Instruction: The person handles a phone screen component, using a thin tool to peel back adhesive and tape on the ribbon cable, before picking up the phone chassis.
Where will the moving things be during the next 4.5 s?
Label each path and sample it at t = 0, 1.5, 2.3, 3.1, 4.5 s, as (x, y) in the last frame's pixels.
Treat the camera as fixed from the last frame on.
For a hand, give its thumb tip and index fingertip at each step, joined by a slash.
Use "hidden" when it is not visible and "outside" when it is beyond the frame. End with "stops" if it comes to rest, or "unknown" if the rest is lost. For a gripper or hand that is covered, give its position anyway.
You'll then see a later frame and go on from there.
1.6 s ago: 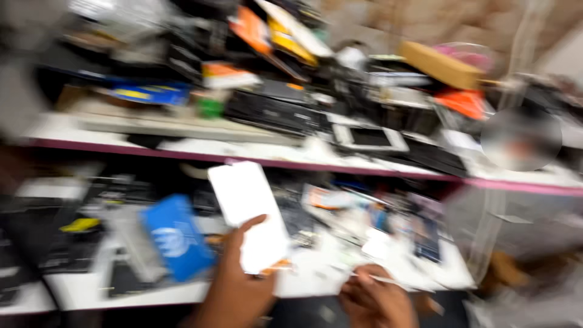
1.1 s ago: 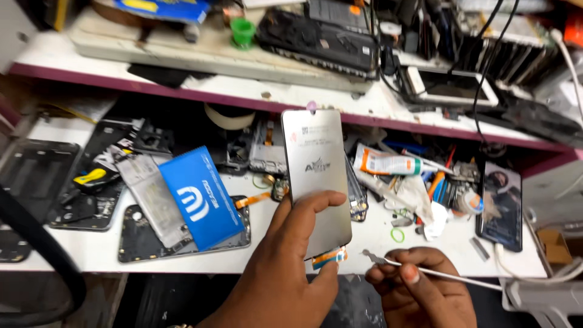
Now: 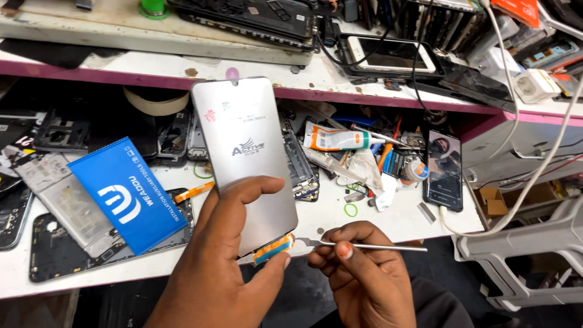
right hand: (348, 242)/(340, 237) (343, 240)/(332, 235) (337, 242)/(330, 239) (340, 239)/(328, 236) (337, 239)/(324, 240)

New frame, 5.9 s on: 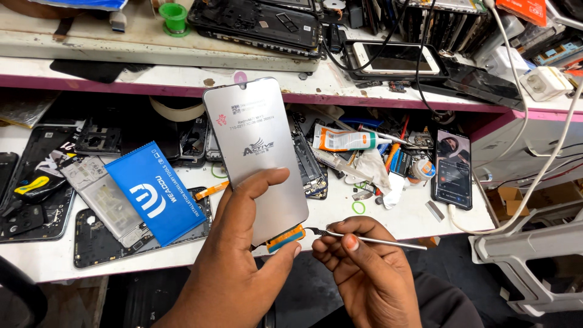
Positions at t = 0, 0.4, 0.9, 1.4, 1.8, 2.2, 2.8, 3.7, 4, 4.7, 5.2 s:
silver phone screen with ribbon cable: (256, 160) (255, 161) (258, 160) (255, 159) (253, 160) (253, 161) (254, 159) (276, 168) (287, 172) (278, 168) (250, 153)
thin metal pry tool: (367, 239) (365, 240) (364, 240) (365, 240) (363, 240) (360, 245) (358, 235) (361, 225) (365, 221) stops
left hand: (295, 249)/(282, 174) (296, 246)/(282, 177) (295, 247)/(284, 176) (294, 247)/(283, 174) (295, 246)/(280, 176) (296, 246)/(283, 180) (303, 250)/(287, 183) (306, 257)/(300, 190) (308, 262)/(307, 195) (305, 253)/(295, 171) (306, 257)/(270, 155)
right hand: (354, 234)/(339, 228) (353, 235)/(339, 229) (352, 235)/(340, 230) (352, 236)/(340, 231) (347, 238)/(336, 232) (339, 246)/(336, 239) (344, 238)/(340, 234) stops

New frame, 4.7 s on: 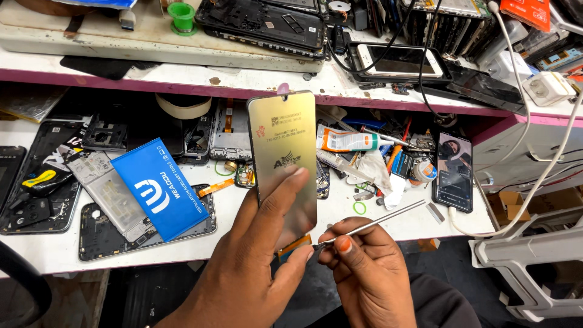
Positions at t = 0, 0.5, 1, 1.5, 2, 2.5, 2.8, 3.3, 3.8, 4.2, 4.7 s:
silver phone screen with ribbon cable: (284, 169) (257, 153) (256, 155) (262, 164) (272, 170) (273, 173) (277, 177) (282, 179) (269, 167) stops
thin metal pry tool: (368, 225) (368, 223) (395, 219) (394, 220) (394, 219) (393, 220) (396, 220) (367, 213) (343, 222) (346, 213) (349, 209)
left hand: (309, 253)/(301, 172) (311, 257)/(278, 155) (304, 256)/(274, 149) (299, 255)/(276, 152) (297, 247)/(283, 159) (301, 256)/(283, 161) (305, 269)/(285, 166) (289, 267)/(293, 168) (290, 257)/(274, 157) stops
right hand: (344, 240)/(338, 227) (343, 238)/(338, 227) (383, 228)/(376, 216) (375, 226)/(368, 219) (374, 226)/(366, 220) (374, 225)/(366, 219) (374, 226)/(366, 222) (350, 233)/(346, 217) (328, 234)/(341, 224) (335, 235)/(337, 221) (334, 232)/(344, 206)

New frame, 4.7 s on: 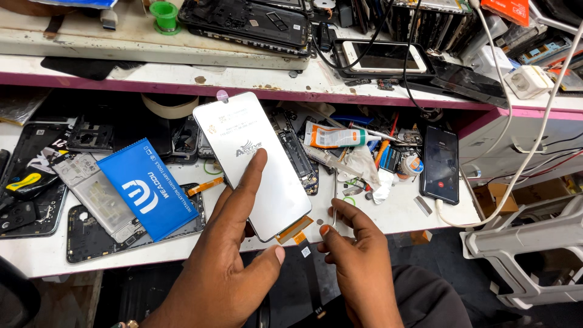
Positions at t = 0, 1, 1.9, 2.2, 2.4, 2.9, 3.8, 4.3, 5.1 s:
silver phone screen with ribbon cable: (252, 165) (258, 186) (300, 217) (284, 269) (281, 272) (284, 278) (292, 273) (292, 273) (291, 268)
thin metal pry tool: (334, 205) (321, 199) stops
left hand: (277, 252)/(258, 155) (273, 229)/(260, 161) (234, 201)/(214, 152) (293, 250)/(285, 238) (298, 248)/(298, 237) (299, 249)/(299, 251) (296, 238)/(297, 228) (297, 238)/(299, 229) (294, 234)/(306, 223)
right hand: (324, 228)/(333, 202) (310, 241)/(304, 221) (359, 216)/(348, 213) (316, 229)/(301, 227) (314, 231)/(310, 215) (316, 232)/(317, 221) (306, 239)/(304, 227) (305, 239)/(303, 227) (303, 244)/(300, 216)

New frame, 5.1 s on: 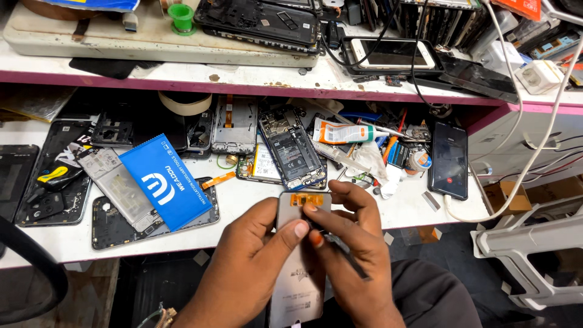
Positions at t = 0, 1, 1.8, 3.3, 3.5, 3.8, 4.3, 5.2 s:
silver phone screen with ribbon cable: (300, 259) (269, 247) (277, 260) (288, 275) (288, 275) stops
left hand: (303, 226)/(314, 216) (251, 189)/(276, 194) (284, 205)/(289, 222) (293, 212)/(291, 242) (291, 215)/(292, 244) (289, 219)/(295, 244) (289, 221)/(292, 248) (290, 222)/(291, 250)
right hand: (311, 236)/(309, 210) (282, 316)/(270, 227) (323, 230)/(324, 196) (318, 222)/(320, 194) (315, 225)/(320, 194) (313, 225)/(320, 193) (313, 225)/(320, 193) (309, 230)/(318, 192)

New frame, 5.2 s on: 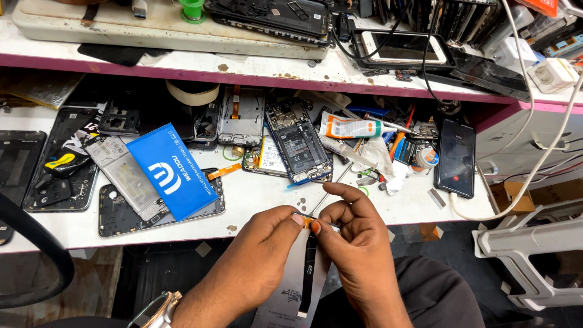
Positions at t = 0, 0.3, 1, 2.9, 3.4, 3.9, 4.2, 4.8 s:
roll of beige masking tape: (192, 92) (192, 92) (192, 92) (192, 92) (192, 92) (192, 92) (190, 92) (199, 104)
left hand: (297, 215)/(298, 244) (303, 217)/(304, 232) (298, 214)/(294, 237) unknown
right hand: (316, 225)/(325, 187) (313, 227)/(326, 191) (312, 224)/(322, 190) (343, 204)/(339, 192) (486, 176)/(487, 169) (461, 185)/(486, 177) (449, 180)/(486, 172) (452, 180)/(486, 173)

